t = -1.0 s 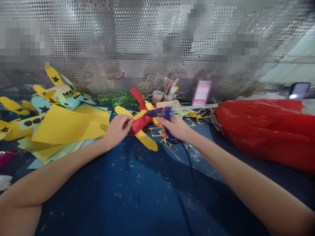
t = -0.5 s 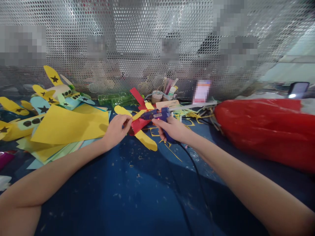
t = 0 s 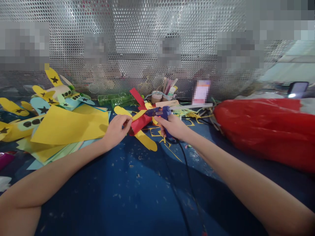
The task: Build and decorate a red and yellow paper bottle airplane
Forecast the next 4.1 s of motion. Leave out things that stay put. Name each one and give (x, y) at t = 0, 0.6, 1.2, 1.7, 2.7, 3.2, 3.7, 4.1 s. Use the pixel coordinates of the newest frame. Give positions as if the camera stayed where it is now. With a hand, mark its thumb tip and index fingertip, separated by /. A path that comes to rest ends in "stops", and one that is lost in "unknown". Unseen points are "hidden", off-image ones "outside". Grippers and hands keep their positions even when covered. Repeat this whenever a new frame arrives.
dark blue glue gun: (162, 115) (189, 119) hidden hidden (212, 142) stops
short yellow paper strip: (139, 115) (138, 115) (140, 116) (141, 117) (142, 123) (141, 123) (138, 123) (137, 122)
left hand: (131, 120)/(132, 123) (131, 121)/(132, 123) (137, 128)/(138, 122) (136, 125)/(140, 124) (134, 128)/(137, 127) (130, 125)/(132, 125) (126, 127)/(127, 121) (133, 127)/(128, 119)
right hand: (153, 117)/(162, 131) (179, 118)/(178, 127) unknown

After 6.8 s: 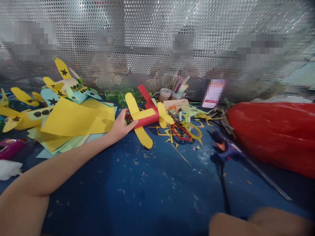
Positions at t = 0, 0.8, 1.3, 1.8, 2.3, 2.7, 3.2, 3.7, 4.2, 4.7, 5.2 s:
red and yellow bottle airplane: (146, 118) (146, 119) (147, 120) (144, 120) (145, 122) (141, 115) (140, 115) (133, 114) stops
short yellow paper strip: (144, 114) (144, 115) (147, 118) (142, 116) (143, 117) (140, 111) (138, 109) (133, 108) stops
red-handled scissors: (182, 132) (182, 132) (182, 132) (182, 132) (182, 132) (182, 132) (182, 132) (184, 130) (211, 105) (203, 118) (193, 126)
yellow-handled scissors: (194, 131) (194, 131) (194, 131) (194, 131) (194, 131) (194, 131) (194, 131) (195, 133) (218, 103) (216, 122) (208, 129)
left hand: (137, 120)/(132, 111) (135, 121)/(134, 112) (139, 123)/(136, 113) (134, 118)/(134, 113) (136, 120)/(135, 113) (131, 114)/(126, 108) (121, 114)/(121, 107) (117, 112)/(116, 105) (118, 112)/(118, 105) (117, 111)/(119, 107) (117, 111)/(119, 108)

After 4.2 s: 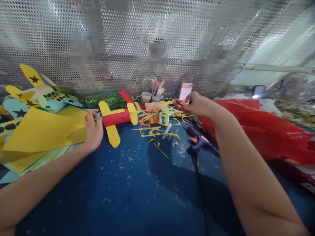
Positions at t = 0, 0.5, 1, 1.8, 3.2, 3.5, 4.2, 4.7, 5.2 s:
red and yellow bottle airplane: (116, 118) (117, 119) (117, 118) (118, 120) (120, 122) (122, 123) stops
short yellow paper strip: (115, 112) (115, 114) (115, 113) (117, 118) (118, 122) (119, 125) stops
rounded red paper wing: (143, 107) (143, 107) (143, 107) (143, 107) (146, 108) (143, 107) (145, 95) (150, 92) (140, 105)
red-handled scissors: (180, 106) (178, 117) (173, 125) stops
yellow-handled scissors: (186, 104) (188, 120) (184, 125) stops
peach paper card: (155, 106) (155, 106) (155, 106) (152, 106) (154, 123) stops
left hand: (100, 118)/(99, 111) (98, 118)/(100, 113) (99, 118)/(101, 115) (96, 117)/(99, 116) (94, 114)/(98, 118) (93, 114)/(99, 121) (98, 112)/(99, 122) (98, 111)/(99, 123) (95, 114)/(98, 124)
right hand: (184, 107)/(185, 101) (181, 118)/(180, 117) (165, 112)/(165, 108) (154, 108)/(155, 108) (149, 104)/(146, 102) (146, 109)/(140, 104) (151, 98)/(149, 98) (155, 94)/(152, 92) (138, 110)/(138, 109)

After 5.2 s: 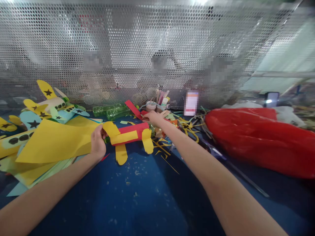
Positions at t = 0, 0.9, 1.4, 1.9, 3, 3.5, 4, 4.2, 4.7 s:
red and yellow bottle airplane: (129, 135) (128, 133) (130, 121) (147, 142) (146, 146) (145, 147) stops
short yellow paper strip: (126, 137) (126, 130) (131, 114) hidden hidden hidden hidden hidden hidden
long red paper strip: (134, 109) (154, 108) (177, 90) (189, 63) (159, 121) (161, 127) stops
rounded red paper wing: (146, 115) (154, 117) (168, 121) (168, 121) hidden hidden hidden hidden hidden
left hand: (103, 126)/(105, 135) (111, 133)/(110, 127) (115, 114)/(110, 108) (150, 121)/(140, 84) (152, 119)/(153, 104) (149, 104)/(149, 107) (149, 112)/(146, 114) (148, 112)/(145, 114) (146, 112)/(143, 114)
right hand: (144, 120)/(144, 118) (157, 98)/(156, 101) (183, 83)/(178, 78) (186, 83)/(175, 63) (155, 106)/(154, 110) (152, 109)/(153, 113) (157, 112)/(156, 109) (157, 113)/(156, 110) (156, 113)/(155, 112)

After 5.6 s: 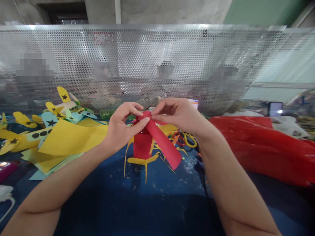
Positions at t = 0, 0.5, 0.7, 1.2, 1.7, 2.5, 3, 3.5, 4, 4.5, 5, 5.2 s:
red and yellow bottle airplane: (143, 144) (142, 144) (142, 145) (143, 144) (145, 144) (145, 145) (145, 144) (145, 144) (142, 144) (137, 139) (136, 136) (129, 132)
short yellow paper strip: hidden hidden hidden hidden hidden hidden hidden hidden hidden hidden (143, 134) (135, 129)
long red paper strip: (155, 130) (154, 130) (154, 130) (156, 130) (155, 130) (155, 130) (154, 130) (155, 131) (155, 134) (144, 121) (157, 102) (173, 91)
left hand: (147, 118)/(141, 118) (149, 118)/(142, 119) (149, 118)/(143, 118) (148, 118)/(146, 117) (147, 119)/(146, 116) (147, 119)/(146, 120) (146, 118)/(145, 119) (145, 117)/(145, 117) (148, 116)/(147, 116) (134, 115)/(139, 109) (133, 119)/(135, 100) (123, 115)/(126, 108)
right hand: (151, 117)/(153, 117) (151, 117)/(153, 117) (152, 116)/(154, 116) (152, 116)/(155, 115) (152, 115)/(155, 115) (152, 114)/(152, 118) (153, 114)/(153, 117) (154, 114)/(151, 117) (152, 116)/(151, 118) (145, 129)/(130, 113) (163, 102)/(161, 86) (188, 85)/(188, 85)

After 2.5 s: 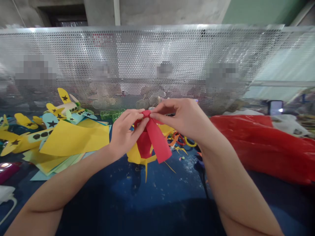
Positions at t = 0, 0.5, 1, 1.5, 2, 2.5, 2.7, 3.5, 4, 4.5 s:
red and yellow bottle airplane: (144, 144) (144, 143) (144, 144) (142, 143) (137, 139) (135, 136) (129, 132) (126, 132) (127, 130) (127, 130)
short yellow paper strip: hidden hidden hidden hidden hidden (142, 133) (134, 128) (128, 126) hidden hidden
long red paper strip: (154, 130) (153, 129) (154, 130) (154, 133) (144, 121) (156, 102) (172, 91) (158, 166) (156, 160) (157, 162)
left hand: (146, 119)/(145, 120) (145, 117)/(144, 118) (144, 117)/(144, 117) (147, 116)/(146, 116) (133, 115)/(139, 109) (132, 119)/(135, 100) (123, 115)/(126, 109) (118, 123)/(121, 121) (156, 187)/(162, 170) (158, 187)/(163, 169)
right hand: (151, 113)/(151, 117) (152, 114)/(152, 117) (152, 114)/(150, 117) (151, 115)/(150, 118) (144, 128)/(130, 113) (162, 102)/(159, 86) (186, 84)/(186, 84) (148, 141)/(151, 142) (164, 128)/(164, 129) (173, 146)/(170, 147)

